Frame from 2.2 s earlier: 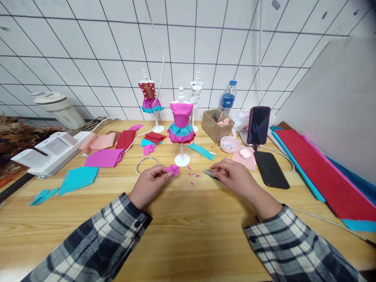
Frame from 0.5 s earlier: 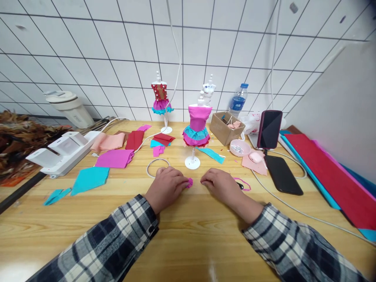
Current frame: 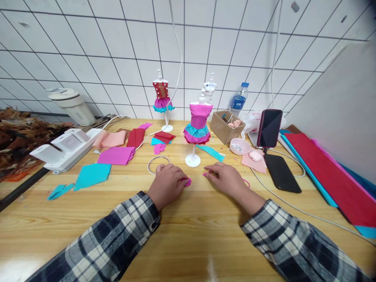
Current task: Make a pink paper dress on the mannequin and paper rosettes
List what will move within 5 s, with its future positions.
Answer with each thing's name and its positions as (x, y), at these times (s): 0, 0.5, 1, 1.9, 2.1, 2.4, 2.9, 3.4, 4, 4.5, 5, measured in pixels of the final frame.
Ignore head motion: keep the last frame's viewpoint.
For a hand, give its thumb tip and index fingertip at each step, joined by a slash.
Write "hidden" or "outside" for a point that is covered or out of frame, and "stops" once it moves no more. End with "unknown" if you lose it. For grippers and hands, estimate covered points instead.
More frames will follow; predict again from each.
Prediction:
pink paper rosette: (187, 183) (186, 182) (187, 183) (194, 172) (193, 176) (193, 178) (193, 178) (192, 179) (191, 178) stops
tiny pink paper scraps: (205, 175) (204, 178) (203, 181) (232, 121) hidden hidden hidden hidden hidden hidden hidden
left hand: (188, 180)/(188, 182) (185, 175)/(185, 170) (188, 180)/(183, 177) (196, 169)/(188, 164) (195, 173)/(188, 162) (194, 176)/(190, 164) (194, 177)/(194, 177) (199, 183)/(196, 183) (198, 180)/(195, 180) (197, 181)/(195, 181) (195, 179)/(190, 170)
right hand: (207, 173)/(204, 170) (206, 174)/(203, 176) (207, 181)/(206, 183) (239, 122)/(233, 119) (225, 142)/(219, 140) (198, 179)/(197, 178) (197, 181)/(196, 182) (196, 181)/(194, 177) (214, 180)/(212, 178) (260, 142)/(259, 140) (276, 117)/(269, 111)

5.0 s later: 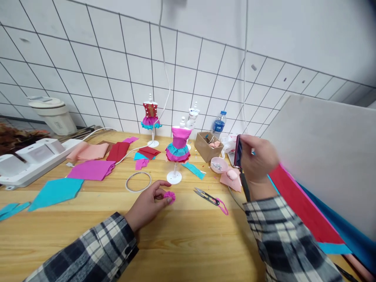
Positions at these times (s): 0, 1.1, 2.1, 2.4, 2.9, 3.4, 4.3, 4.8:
pink paper rosette: (170, 197) (193, 181) stops
black metal thread snips: (207, 197) (207, 197) (189, 198) (193, 198) (196, 196) (197, 192) (204, 187) (188, 202)
pink crepe paper piece: (141, 164) (141, 164) (141, 165) (141, 167) (182, 205) (185, 203) (183, 205) (170, 199)
left hand: (175, 198)/(171, 188) (140, 192)/(137, 189) (145, 169)/(144, 163) (138, 164)/(138, 164) (182, 209)/(182, 209) (173, 215)/(186, 213) (186, 209)/(183, 219) (176, 197)/(176, 196)
right hand: (243, 144)/(238, 138) (203, 173)/(199, 173) (193, 199)/(193, 201) (192, 205)/(189, 197) (188, 198)/(185, 191) (186, 199)/(190, 202) (194, 187)/(193, 188) (185, 196)/(184, 213)

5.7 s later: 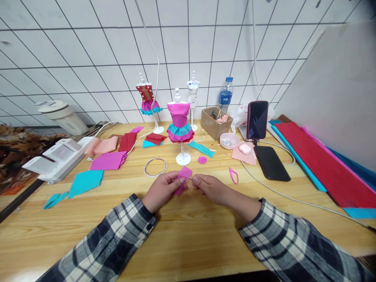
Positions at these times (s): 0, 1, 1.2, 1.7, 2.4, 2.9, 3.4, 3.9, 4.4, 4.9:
black metal thread snips: (193, 180) (192, 182) (193, 181) (194, 182) hidden hidden hidden (204, 170) (204, 167) (196, 172)
pink crepe paper piece: (183, 180) (183, 182) (184, 182) (183, 180) (185, 184) (185, 184) (186, 182) (174, 176) (177, 177) (190, 184)
left hand: (188, 180)/(189, 180) (191, 182)/(190, 188) (191, 180)/(192, 184) (188, 179)/(191, 179) (192, 184)/(194, 185) (192, 185)/(195, 182) (192, 186)/(194, 179) (180, 174)/(181, 165) (175, 178)/(181, 174) (188, 181)/(184, 181)
right hand: (192, 177)/(197, 189) (191, 179)/(198, 190) (191, 179)/(197, 189) (192, 176)/(197, 190) (189, 179)/(191, 191) (189, 180)/(188, 191) (192, 178)/(196, 191) (197, 174)/(199, 176) (200, 172)/(199, 166) (203, 176)/(195, 170)

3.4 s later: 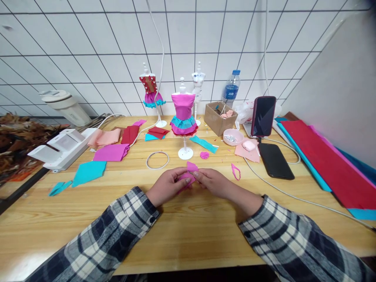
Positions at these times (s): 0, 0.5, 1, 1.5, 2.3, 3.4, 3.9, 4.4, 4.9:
black metal thread snips: hidden (207, 165) (206, 162) (198, 167) (200, 171) hidden hidden (199, 170) (194, 170)
pink crepe paper piece: (189, 175) (177, 168) (180, 170) (192, 177) (188, 181) stops
thin white tape roll: (157, 160) (157, 160) (157, 160) (157, 160) (169, 161) (179, 173) (179, 174) (182, 170) (178, 171)
left hand: (194, 180)/(196, 173) (182, 167)/(183, 160) (176, 172)/(183, 168) (189, 175)/(186, 175) (168, 168)/(165, 170) (190, 186)/(192, 186) (189, 181)/(193, 185) (187, 180)/(189, 183) (178, 172)/(178, 180)
right hand: (193, 172)/(197, 185) (199, 169)/(201, 171) (201, 167)/(201, 161) (204, 171)/(197, 165) (198, 170)/(193, 160) (193, 179)/(192, 176) (194, 178)/(186, 169) (202, 167)/(201, 169) (200, 170)/(199, 173)

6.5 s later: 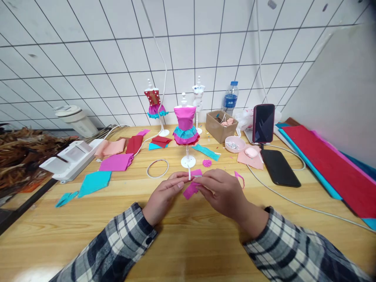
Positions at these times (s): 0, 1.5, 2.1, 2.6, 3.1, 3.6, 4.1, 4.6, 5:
black metal thread snips: hidden hidden hidden (199, 173) (199, 173) (199, 173) (199, 173) (199, 173) (206, 177)
white tape backing strip: (190, 174) (194, 179) (195, 177) (205, 173) (247, 113) (234, 116) hidden hidden hidden
left hand: (184, 183)/(193, 179) (188, 188)/(194, 193) (194, 190)/(199, 190) (180, 187)/(183, 191) (176, 184)/(178, 187) (173, 183)/(174, 186) (175, 185)/(175, 188) (180, 190)/(185, 189) (184, 190)/(193, 183)
right hand: (201, 184)/(195, 181) (195, 188)/(189, 187) (196, 189)/(194, 188) (212, 172)/(212, 173) (248, 114)/(247, 114) (237, 121)/(229, 113) (191, 186)/(186, 181) (198, 182)/(196, 184) (209, 182)/(208, 187)

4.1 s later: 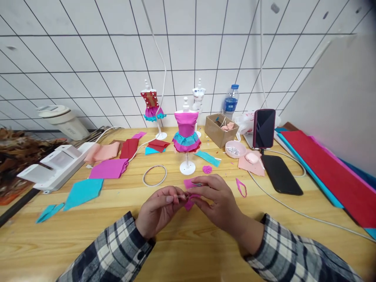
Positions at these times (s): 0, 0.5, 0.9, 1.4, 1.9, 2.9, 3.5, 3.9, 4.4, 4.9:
black metal thread snips: (199, 184) (199, 184) (208, 188) (216, 187) (216, 187) (216, 187) (208, 186) (213, 186) (220, 185) (220, 185)
pink crepe paper piece: (190, 202) (190, 202) (190, 202) hidden hidden hidden (200, 204) (191, 197) stops
left hand: (176, 199)/(176, 202) (180, 202)/(186, 201) (185, 201)/(194, 193) (221, 208)/(216, 201) (217, 207)/(213, 202) (217, 209)/(213, 206) (200, 220)/(204, 213) (191, 208)/(190, 201) (191, 211)/(192, 210) (191, 207)/(191, 209)
right hand: (193, 198)/(188, 192) (200, 192)/(198, 195) (211, 192)/(210, 197) (228, 179)/(228, 184) (230, 179)/(229, 182) (223, 188)/(222, 190) (214, 190)/(212, 188) (204, 193)/(201, 193) (196, 207)/(197, 209) (196, 205)/(199, 206)

